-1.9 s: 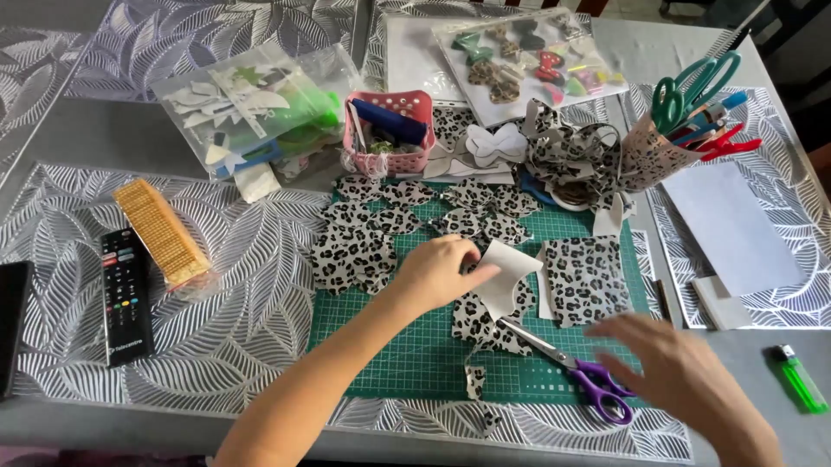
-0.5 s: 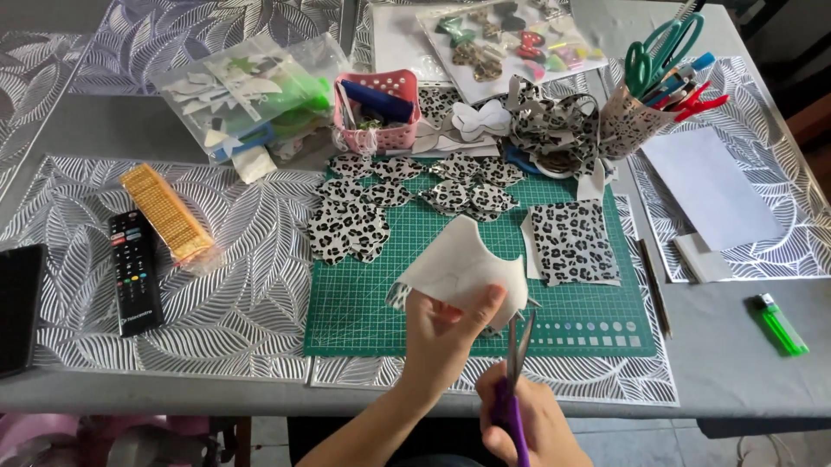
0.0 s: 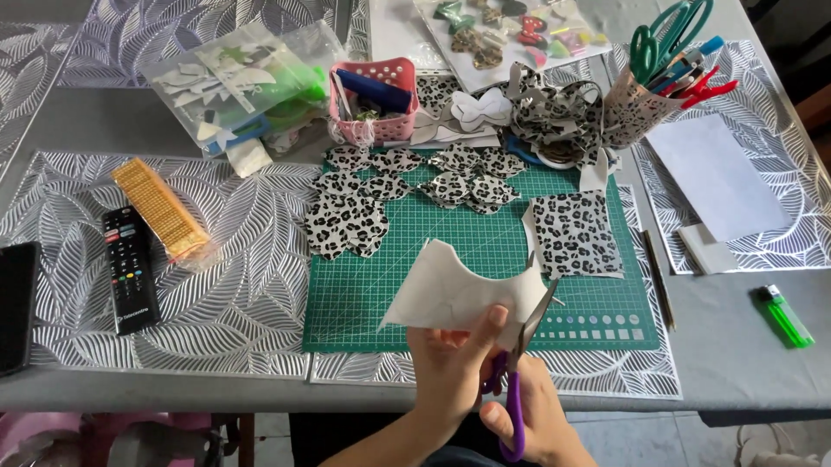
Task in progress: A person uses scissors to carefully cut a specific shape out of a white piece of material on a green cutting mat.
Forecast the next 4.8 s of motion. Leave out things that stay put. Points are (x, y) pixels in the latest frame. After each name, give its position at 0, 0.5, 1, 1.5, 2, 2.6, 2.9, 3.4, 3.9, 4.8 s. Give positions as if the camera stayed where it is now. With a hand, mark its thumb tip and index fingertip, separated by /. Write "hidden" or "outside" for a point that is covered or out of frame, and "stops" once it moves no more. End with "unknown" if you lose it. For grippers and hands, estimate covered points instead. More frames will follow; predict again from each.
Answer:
white-backed leopard-print fabric piece: (465, 296) (457, 304) (454, 312) (452, 312) (457, 294) (457, 270) (457, 268) (462, 270) (463, 271) (457, 319)
left hand: (501, 314)/(489, 294) (496, 315)/(489, 314) (500, 322)/(490, 316) (502, 320)/(496, 331) (507, 324)/(486, 271) (487, 326)/(444, 309) (487, 327)/(449, 295) (491, 334)/(463, 268) (496, 337)/(451, 321) (510, 346)/(484, 287)
right hand: (487, 409)/(481, 387) (477, 419)/(472, 383) (478, 417)/(477, 391) (476, 415)/(481, 397) (485, 410)/(501, 405) (496, 433)/(503, 406) (492, 431)/(502, 403) (498, 437)/(506, 407) (494, 433)/(514, 409) (500, 433)/(489, 406)

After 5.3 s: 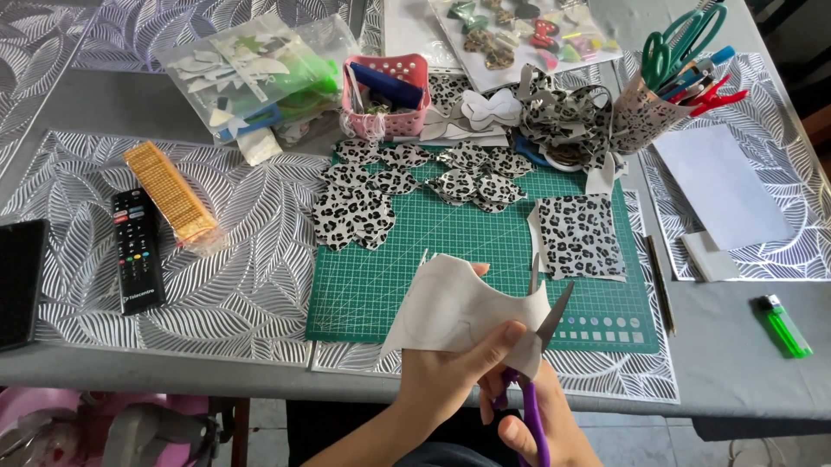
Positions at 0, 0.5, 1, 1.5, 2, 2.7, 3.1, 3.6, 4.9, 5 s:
white-backed leopard-print fabric piece: (465, 315) (462, 313) (460, 312) (454, 306) (456, 303) (456, 300) (458, 294) (463, 292) (482, 278) (486, 283)
left hand: (516, 331)/(486, 275) (507, 332)/(479, 271) (517, 332)/(489, 268) (511, 331)/(486, 262) (517, 332)/(495, 257) (515, 329)/(501, 264) (515, 335)/(504, 251) (518, 342)/(504, 250) (497, 338)/(469, 294) (501, 341)/(468, 308)
right hand: (503, 423)/(487, 395) (502, 424)/(505, 412) (511, 428)/(494, 409) (513, 430)/(525, 420) (521, 440)/(515, 416) (512, 430)/(513, 423) (512, 436)/(522, 427) (520, 441)/(507, 413) (505, 432)/(511, 421) (508, 434)/(511, 422)

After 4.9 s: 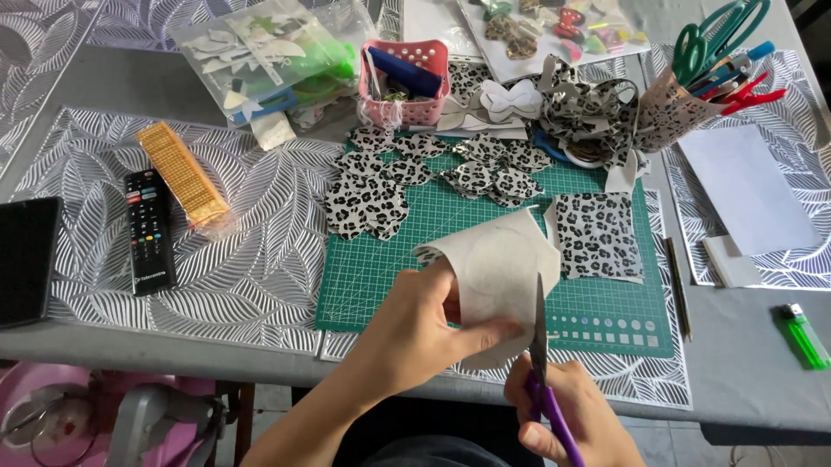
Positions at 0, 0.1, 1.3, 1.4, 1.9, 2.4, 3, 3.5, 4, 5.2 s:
white-backed leopard-print fabric piece: (500, 274) (504, 279) (510, 282) (511, 283) (518, 292) (521, 296) (526, 285) (528, 265) (550, 254) (565, 276)
left hand: (513, 336)/(485, 289) (517, 339)/(483, 304) (512, 349)/(455, 306) (512, 345)/(464, 310) (513, 355)/(472, 321) (510, 359)/(517, 297) (515, 352)/(533, 268) (499, 331)/(521, 249) (500, 319)/(538, 236) (501, 336)/(555, 236)
right hand: (520, 434)/(524, 420) (523, 436)/(523, 421) (530, 441)/(541, 434) (532, 441)/(541, 432) (538, 445)/(541, 425) (538, 443)/(555, 427) (546, 436)/(551, 411) (542, 431)/(547, 405) (544, 422)/(544, 400) (537, 427)/(546, 401)

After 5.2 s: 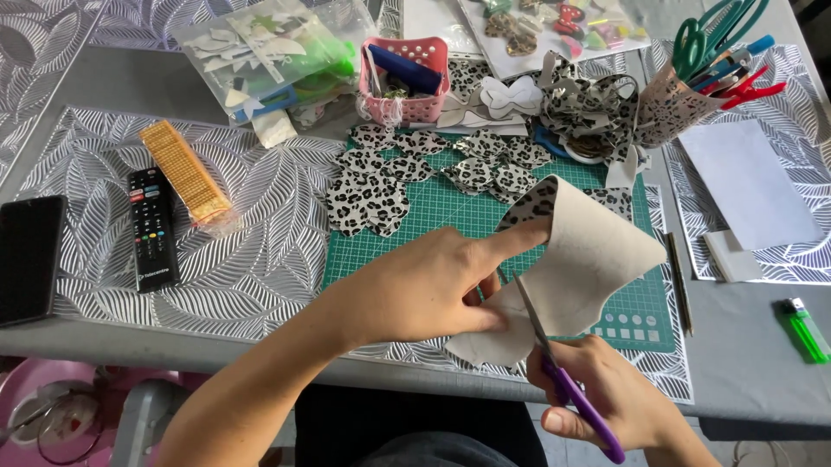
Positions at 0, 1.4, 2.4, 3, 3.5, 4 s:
purple-handled scissors: (552, 362) (544, 367) (558, 408) (559, 419) (553, 406) (551, 383)
white-backed leopard-print fabric piece: (569, 270) (534, 278) (526, 286) (524, 285) (535, 299) (507, 297)
left hand: (505, 331)/(559, 231) (507, 326)/(510, 232) (527, 338)/(498, 323) (527, 344)/(501, 328) (540, 342)/(532, 310) (547, 329)/(524, 255)
right hand: (541, 421)/(550, 396) (524, 412)/(545, 415) (520, 423)/(528, 426) (521, 425)/(529, 426) (524, 422)/(540, 425) (523, 417)/(525, 402)

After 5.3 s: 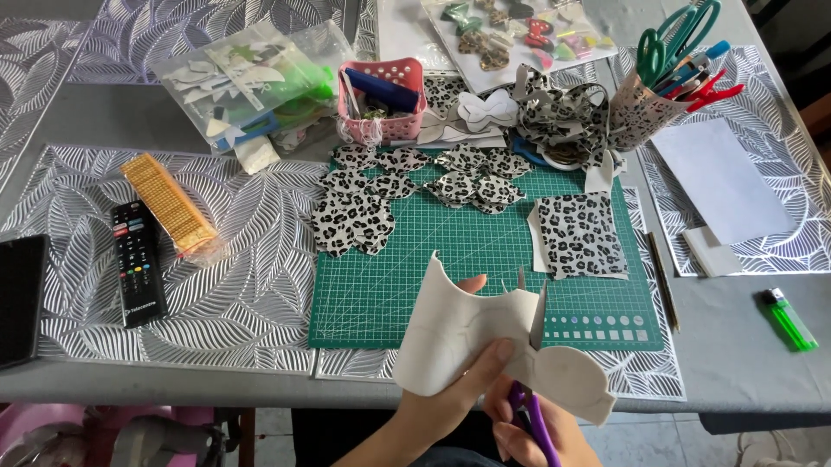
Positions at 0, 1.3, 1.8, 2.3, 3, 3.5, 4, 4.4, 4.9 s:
purple-handled scissors: (528, 383) (537, 358) (535, 359) (537, 359) (533, 374) stops
white-backed leopard-print fabric piece: (476, 331) (464, 321) (461, 320) (464, 312) (472, 309) (479, 295) (484, 293) (484, 293) (492, 297)
left hand: (506, 348)/(479, 282) (509, 337)/(473, 261) (505, 341)/(476, 258) (503, 341)/(486, 292) (500, 344)/(482, 303) (500, 339)/(485, 288) (497, 347)/(477, 322) (494, 347)/(472, 324) (497, 350)/(480, 316)
right hand: (498, 427)/(509, 422) (512, 436)/(503, 401) (519, 416)/(526, 415) (533, 429)/(532, 394) (522, 431)/(526, 423) (511, 421)/(512, 411) (510, 413)/(538, 419) (522, 432)/(542, 427) (513, 427)/(523, 417)

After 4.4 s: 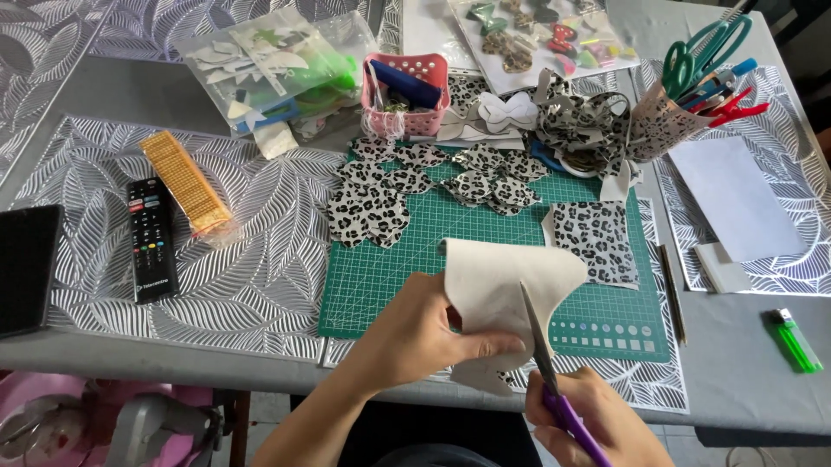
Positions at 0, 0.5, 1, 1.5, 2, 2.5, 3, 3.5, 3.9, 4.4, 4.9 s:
white-backed leopard-print fabric piece: (506, 294) (515, 299) (518, 300) (526, 301) (531, 305) (531, 306) (522, 287) (521, 292) (521, 289) (524, 298) (519, 297)
left hand: (515, 349)/(492, 325) (519, 353)/(500, 317) (511, 360)/(502, 307) (516, 361)/(515, 319) (515, 369)/(509, 326) (513, 369)/(507, 326) (515, 334)/(509, 300) (516, 344)/(507, 313) (518, 342)/(513, 298) (500, 345)/(536, 218) (499, 331)/(535, 227)
right hand: (534, 435)/(555, 432) (528, 430)/(537, 421) (536, 434)/(554, 429) (538, 432)/(551, 414) (539, 430)/(557, 419) (547, 419)/(564, 421) (515, 418)/(535, 421) (502, 409)/(500, 399) (505, 409)/(507, 416) (532, 427)/(544, 416) (532, 415)/(546, 399)

